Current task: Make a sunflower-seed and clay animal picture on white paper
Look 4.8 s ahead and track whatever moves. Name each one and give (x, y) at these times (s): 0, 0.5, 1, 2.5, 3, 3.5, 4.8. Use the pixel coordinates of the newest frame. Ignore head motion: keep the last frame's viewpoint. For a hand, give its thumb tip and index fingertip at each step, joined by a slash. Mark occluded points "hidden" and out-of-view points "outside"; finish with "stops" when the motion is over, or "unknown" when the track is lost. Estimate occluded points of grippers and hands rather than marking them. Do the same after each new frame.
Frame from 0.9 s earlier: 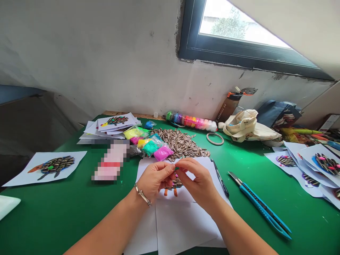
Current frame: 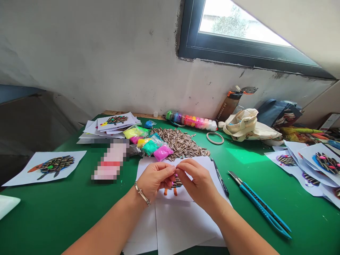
left hand: (179, 166)/(175, 176) (179, 167)/(175, 175) (181, 168)/(176, 175) (179, 166)/(174, 171) (175, 163)/(171, 170) (169, 157)/(166, 163) (173, 161)/(169, 162)
right hand: (180, 171)/(175, 173) (179, 171)/(176, 176) (180, 169)/(179, 177) (181, 164)/(182, 170) (182, 163)/(186, 172) (184, 162)/(185, 170) (186, 161)/(183, 158)

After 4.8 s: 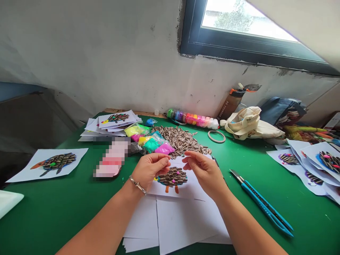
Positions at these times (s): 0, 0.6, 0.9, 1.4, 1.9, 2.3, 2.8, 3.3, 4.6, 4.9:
small teal clay piece: hidden hidden hidden hidden hidden (181, 175) (180, 173) (182, 176) hidden (174, 178)
left hand: (174, 158)/(170, 159) (173, 158)/(170, 160) (174, 159)/(170, 163) (172, 159)/(169, 162) (172, 159)/(169, 160) (172, 159)/(169, 161) (172, 158)/(169, 160) (172, 159)/(169, 161) (166, 158)/(168, 159) (164, 157)/(166, 160)
right hand: (188, 159)/(184, 156) (187, 161)/(182, 160) (186, 164)/(183, 164) (188, 167)/(183, 165) (189, 176)/(182, 178) (187, 176)/(181, 181) (186, 175)/(180, 178) (187, 171)/(183, 176) (178, 177)/(172, 178) (184, 177)/(177, 185)

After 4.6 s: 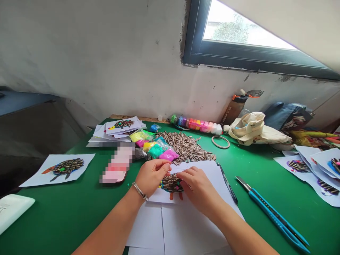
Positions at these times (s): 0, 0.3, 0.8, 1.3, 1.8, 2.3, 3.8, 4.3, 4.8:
left hand: (171, 164)/(173, 164) (169, 163)/(171, 165) (169, 164)/(171, 167) (170, 170)/(175, 169) (172, 184)/(181, 188) (172, 187)/(180, 186) (158, 178)/(167, 178) unknown
right hand: (183, 183)/(177, 184) (189, 184)/(183, 192) (190, 184)/(184, 192) (185, 188)/(183, 194) (186, 188)/(179, 194) (188, 186)/(182, 194) (185, 177)/(179, 178) (176, 184)/(171, 179) (186, 175)/(179, 168)

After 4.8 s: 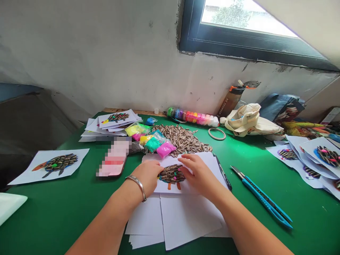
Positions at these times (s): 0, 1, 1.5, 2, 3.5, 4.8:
seed hedgehog picture with yellow head and orange legs: (172, 175) (173, 176) (184, 173) (195, 169) (184, 164) (170, 152)
left hand: (155, 174)/(164, 176) (155, 162)/(159, 162) (159, 158)/(159, 155) (164, 159)/(163, 157) (169, 151)/(176, 150) (155, 144)/(163, 142)
right hand: (183, 167)/(176, 161) (191, 165)/(188, 170) (196, 156)/(194, 158) (202, 151)/(202, 152) (200, 148)/(194, 146) (190, 153)/(186, 156)

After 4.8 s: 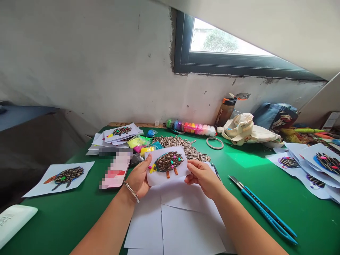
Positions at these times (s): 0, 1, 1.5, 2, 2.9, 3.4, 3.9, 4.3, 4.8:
seed hedgehog picture with yellow head and orange legs: (168, 163) (129, 134) (126, 131) (124, 129) stops
blank white paper sheet: (187, 215) (187, 215) (187, 215) (187, 215) (187, 215) (190, 212) (188, 209) (184, 209) (190, 208)
left hand: (154, 155)/(162, 154) (114, 128)/(119, 129) unknown
right hand: (186, 164)/(184, 167) (185, 166)/(182, 170) (186, 165)/(183, 169) (185, 169)/(181, 172) (184, 186)/(183, 191) (183, 183)/(179, 188) (188, 175)/(185, 178) (187, 177)/(182, 181) (188, 178)/(185, 182)

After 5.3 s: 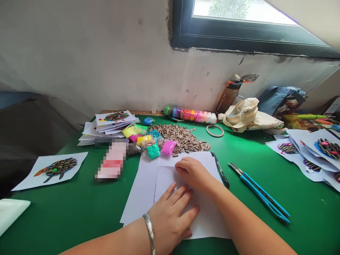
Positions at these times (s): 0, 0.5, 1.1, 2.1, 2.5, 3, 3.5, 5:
black pen: (220, 170) (220, 170) (220, 170) (220, 170) (214, 160) (208, 170) (193, 161) (198, 164)
left hand: (193, 233)/(199, 209) (190, 234)/(198, 204) (187, 230)/(195, 205) (186, 234)/(196, 205) (184, 228)/(195, 204) (185, 227)/(192, 205) (182, 223)/(192, 205) (176, 210)/(184, 194)
right hand: (180, 168)/(177, 173) (177, 165)/(177, 169) (175, 166)/(176, 169) (214, 156)/(214, 148) (216, 163)/(211, 152) (202, 160)/(202, 160) (191, 168)/(190, 169) (191, 158)/(184, 157)

